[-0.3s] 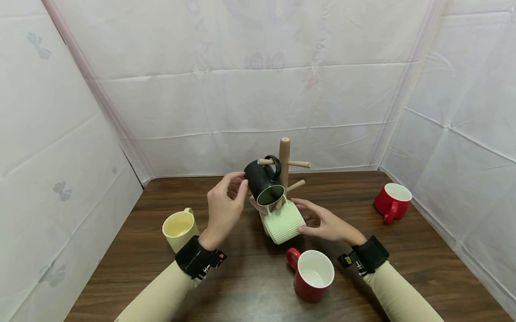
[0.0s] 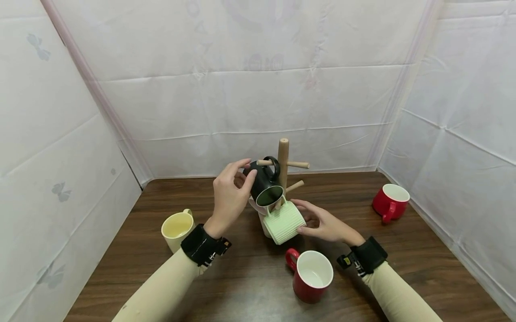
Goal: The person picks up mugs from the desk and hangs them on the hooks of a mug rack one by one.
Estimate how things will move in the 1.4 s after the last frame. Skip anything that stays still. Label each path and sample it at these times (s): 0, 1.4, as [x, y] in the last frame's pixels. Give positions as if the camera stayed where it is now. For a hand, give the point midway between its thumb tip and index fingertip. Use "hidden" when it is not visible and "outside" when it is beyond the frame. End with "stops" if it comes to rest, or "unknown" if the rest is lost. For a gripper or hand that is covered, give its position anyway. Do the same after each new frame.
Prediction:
left hand: [247, 166] [256, 161]
right hand: [291, 216] [297, 184]

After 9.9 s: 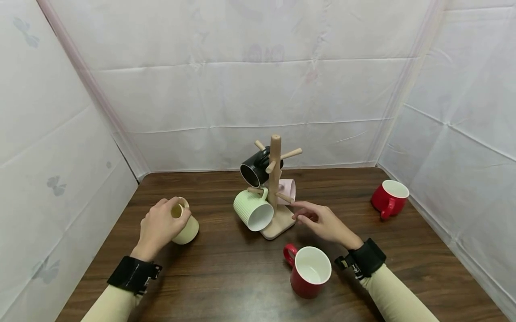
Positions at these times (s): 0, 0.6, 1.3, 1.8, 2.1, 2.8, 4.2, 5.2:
yellow mug: [185, 225] [196, 219] [223, 220] [249, 222] [265, 224] [286, 221] [291, 218] [290, 222]
left hand: [178, 208] [185, 203] [209, 209] [234, 211] [251, 214] [271, 212] [271, 215] [271, 218]

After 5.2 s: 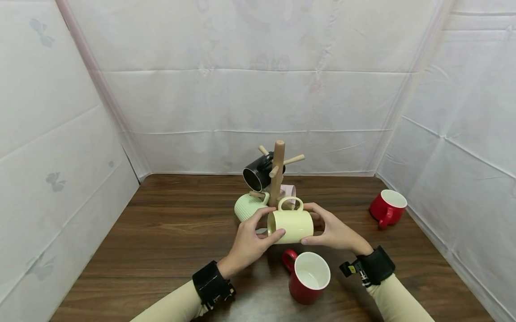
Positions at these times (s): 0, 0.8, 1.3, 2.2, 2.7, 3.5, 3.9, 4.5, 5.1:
left hand: [273, 221] [273, 221] [272, 219] [274, 219] [274, 219] [271, 224] [269, 224] [265, 224] [262, 225]
right hand: [295, 225] [294, 223] [293, 221] [291, 218] [291, 219] [300, 217] [324, 202] [348, 190] [363, 192]

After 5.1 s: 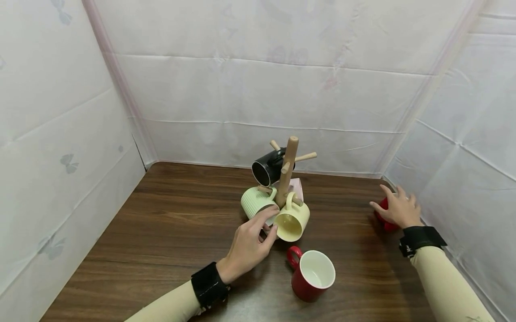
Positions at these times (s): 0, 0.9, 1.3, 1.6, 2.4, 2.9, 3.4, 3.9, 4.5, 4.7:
rounded red mug: [388, 214] [390, 212] [390, 213] [389, 212] [391, 211] [392, 211] [394, 211] [394, 211] [391, 197] [386, 190]
right hand: [371, 194] [379, 198] [378, 199] [378, 199] [380, 203] [380, 202] [380, 203] [381, 203] [383, 190] [380, 184]

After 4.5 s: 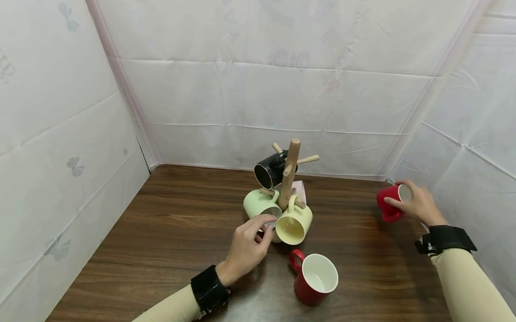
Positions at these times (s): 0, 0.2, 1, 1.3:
rounded red mug: [393, 200] [389, 194] [365, 182] [356, 183]
left hand: [267, 225] [266, 223] [273, 219] [282, 218]
right hand: [387, 192] [384, 186] [365, 176] [357, 177]

